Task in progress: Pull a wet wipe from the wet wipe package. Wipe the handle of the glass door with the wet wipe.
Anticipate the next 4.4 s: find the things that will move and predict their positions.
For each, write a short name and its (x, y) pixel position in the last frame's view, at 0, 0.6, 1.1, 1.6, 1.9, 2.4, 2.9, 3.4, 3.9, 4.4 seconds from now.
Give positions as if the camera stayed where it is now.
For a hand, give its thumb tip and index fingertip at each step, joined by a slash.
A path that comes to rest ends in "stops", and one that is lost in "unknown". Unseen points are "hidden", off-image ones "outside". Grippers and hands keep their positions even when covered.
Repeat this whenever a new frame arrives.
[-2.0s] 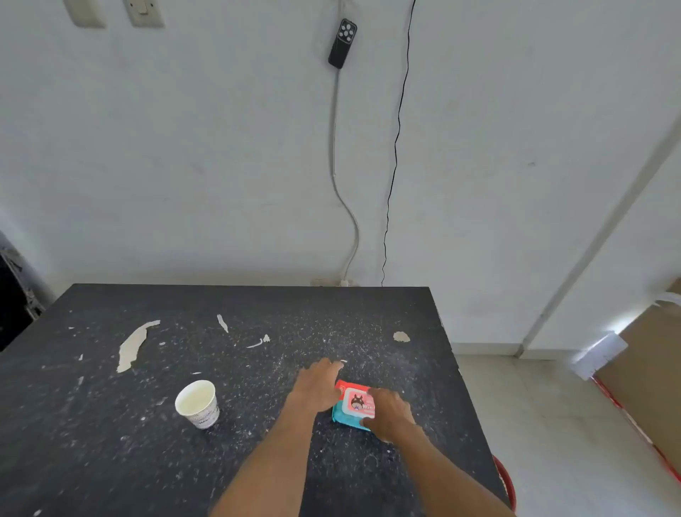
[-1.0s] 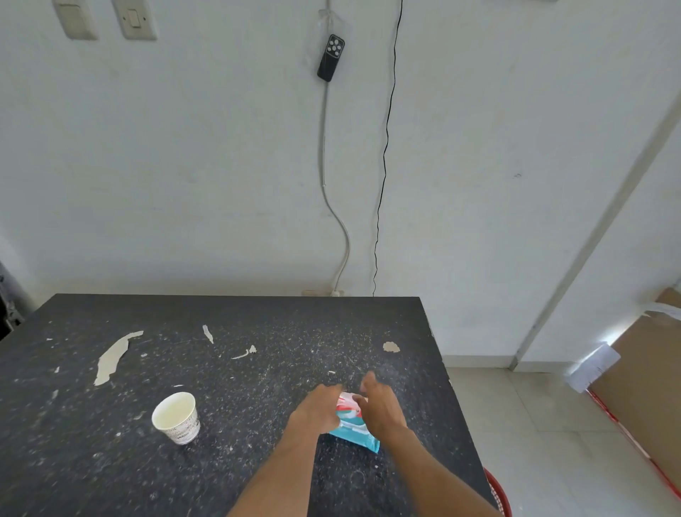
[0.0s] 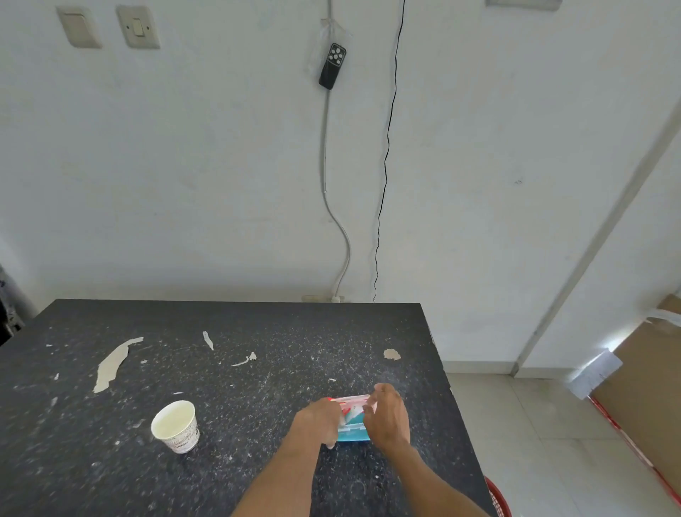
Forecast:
red and teal wet wipe package: (351, 419) (361, 423) (364, 430) (359, 425) (366, 429) (363, 452) (363, 452) hidden hidden hidden
white wet wipe: hidden (390, 392) (400, 426) (419, 451) (396, 457) (428, 253) (577, 181) outside outside hidden
left hand: (329, 440)/(338, 416) (339, 441)/(341, 417) (345, 422)/(348, 383) (334, 445)/(340, 421) (347, 432)/(353, 405) (428, 249)/(425, 249) (533, 162)/(556, 153) outside unknown
right hand: (368, 401)/(369, 394) (429, 360)/(429, 362) (379, 398)/(379, 390) (368, 442)/(369, 416) (369, 399)/(374, 386) (429, 216)/(430, 206) (669, 122)/(660, 117) outside unknown

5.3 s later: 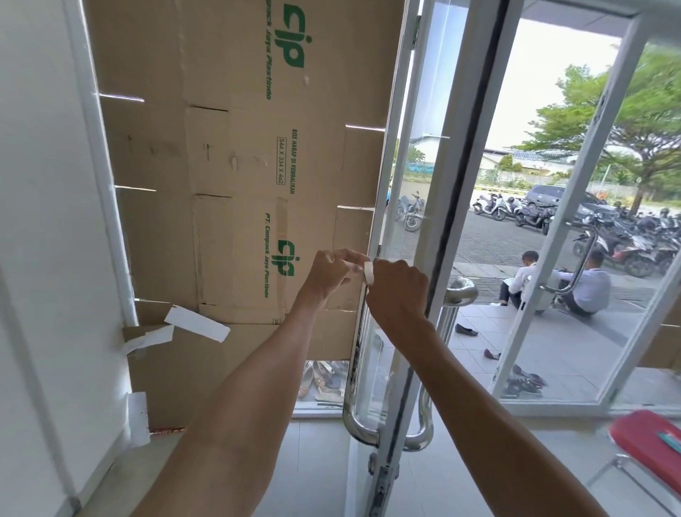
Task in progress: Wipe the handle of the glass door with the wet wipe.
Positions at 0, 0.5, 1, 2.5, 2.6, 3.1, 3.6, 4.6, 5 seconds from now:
white wet wipe: (368, 273) (400, 276) (474, 295) (584, 297) (577, 302) (577, 304) (559, 301) (544, 297) (522, 290)
left hand: (360, 270)/(369, 262) (388, 273)/(398, 263) (461, 287)/(475, 276) (582, 304)/(571, 293) (575, 304)/(573, 288) (564, 303)/(572, 292) (547, 302)/(559, 287) (537, 301)/(540, 281) (519, 298)/(521, 275)
right hand: (382, 280)/(379, 268) (408, 284)/(409, 269) (470, 295)/(475, 287) (605, 287)/(606, 277) (611, 284)/(626, 272) (609, 276)/(632, 274) (608, 276)/(623, 278) stops

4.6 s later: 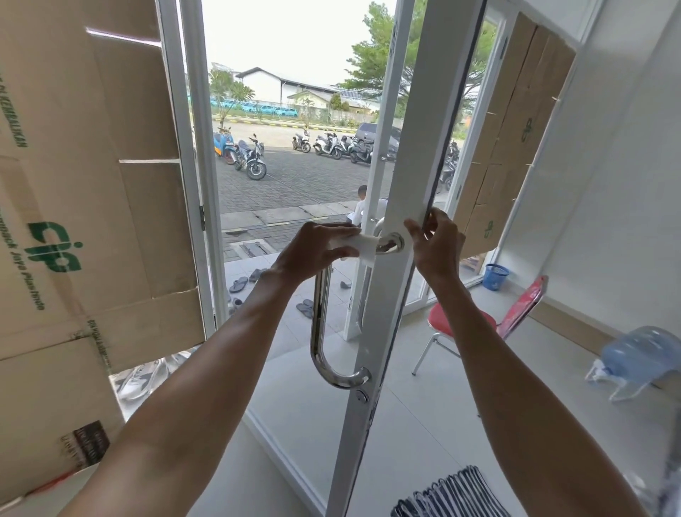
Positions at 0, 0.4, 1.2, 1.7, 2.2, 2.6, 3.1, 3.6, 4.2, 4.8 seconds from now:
white wet wipe: (360, 246) (340, 242) (324, 263) (317, 254) (308, 299) (310, 252) (310, 245) (329, 255) (359, 254) (358, 257)
left hand: (354, 252)/(354, 229) (338, 251)/(336, 224) (331, 264)/(320, 263) (323, 248)/(318, 261) (315, 303)/(307, 306) (310, 248)/(311, 246) (316, 247)/(317, 235) (347, 257)/(335, 234) (361, 259)/(361, 239) (365, 262)/(359, 246)
right hand: (408, 218)/(417, 219) (407, 218)/(418, 215) (402, 217)/(419, 214) (398, 221)/(418, 214) (394, 221)/(412, 218) (395, 222)/(413, 217) (395, 221)/(411, 218) (389, 223)/(409, 220) stops

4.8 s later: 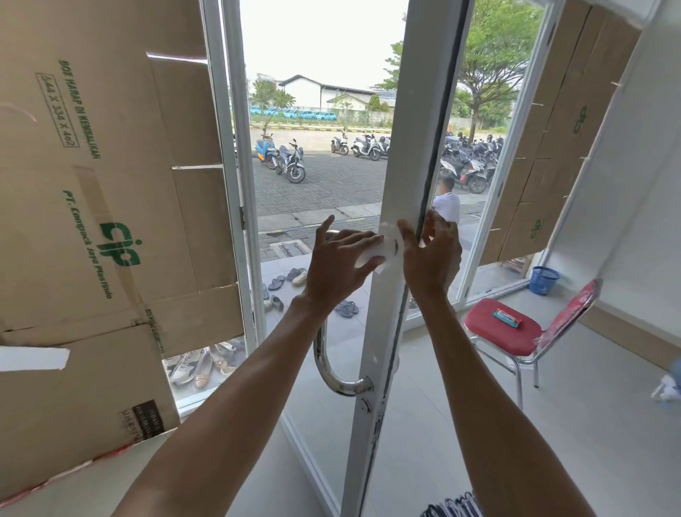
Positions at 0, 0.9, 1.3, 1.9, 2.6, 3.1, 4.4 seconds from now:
white wet wipe: (376, 250) (371, 250) (373, 249) (369, 249) (350, 252) (341, 250) (328, 247)
left hand: (382, 255)/(378, 240) (373, 253)/(369, 235) (375, 254)/(374, 235) (376, 256)/(372, 235) (358, 254)/(358, 234) (356, 259)/(350, 233) (342, 260)/(333, 229)

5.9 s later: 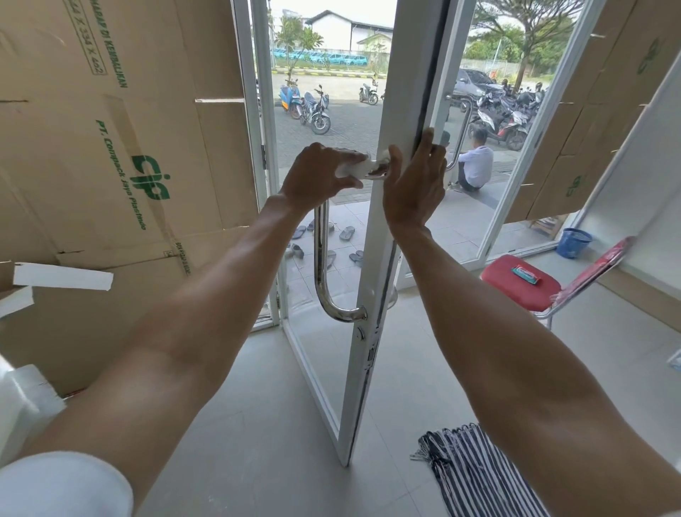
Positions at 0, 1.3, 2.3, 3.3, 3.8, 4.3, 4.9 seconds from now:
white wet wipe: (358, 168) (318, 200) (321, 221) (322, 253) (322, 233) (322, 263) (324, 275)
left hand: (365, 187)/(362, 155) (341, 201)/(327, 203) (333, 226)/(318, 223) (318, 255)/(327, 260) (336, 239)/(324, 239) (334, 271)/(330, 268) (334, 281)/(329, 280)

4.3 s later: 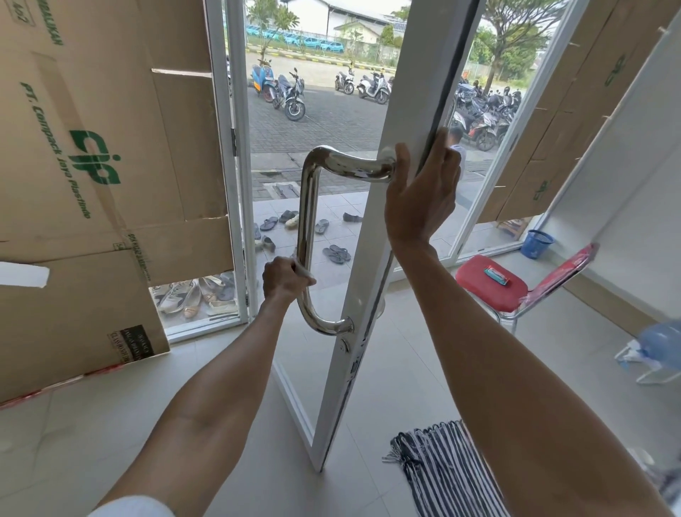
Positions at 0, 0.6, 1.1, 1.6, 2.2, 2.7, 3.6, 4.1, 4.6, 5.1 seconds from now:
white wet wipe: (301, 272) (302, 285) (305, 303) (322, 314) (326, 320) (328, 327) (338, 328) (339, 316) (336, 317) hidden
left hand: (314, 281)/(310, 278) (314, 292)/(308, 291) (327, 314)/(306, 316) (335, 324)/(311, 319) (340, 365)/(326, 311) (348, 352)/(319, 313) (348, 370)/(329, 317) (345, 356)/(336, 312) (336, 349)/(336, 315) (339, 346)/(330, 326)
right hand: (407, 141)/(445, 130) (410, 141)/(448, 130) (408, 142)/(445, 131) (408, 143)/(444, 131) (401, 142)/(438, 132) (393, 143)/(432, 132) (399, 143)/(436, 132) (402, 143)/(438, 132) (399, 144)/(435, 134) (391, 143)/(430, 131)

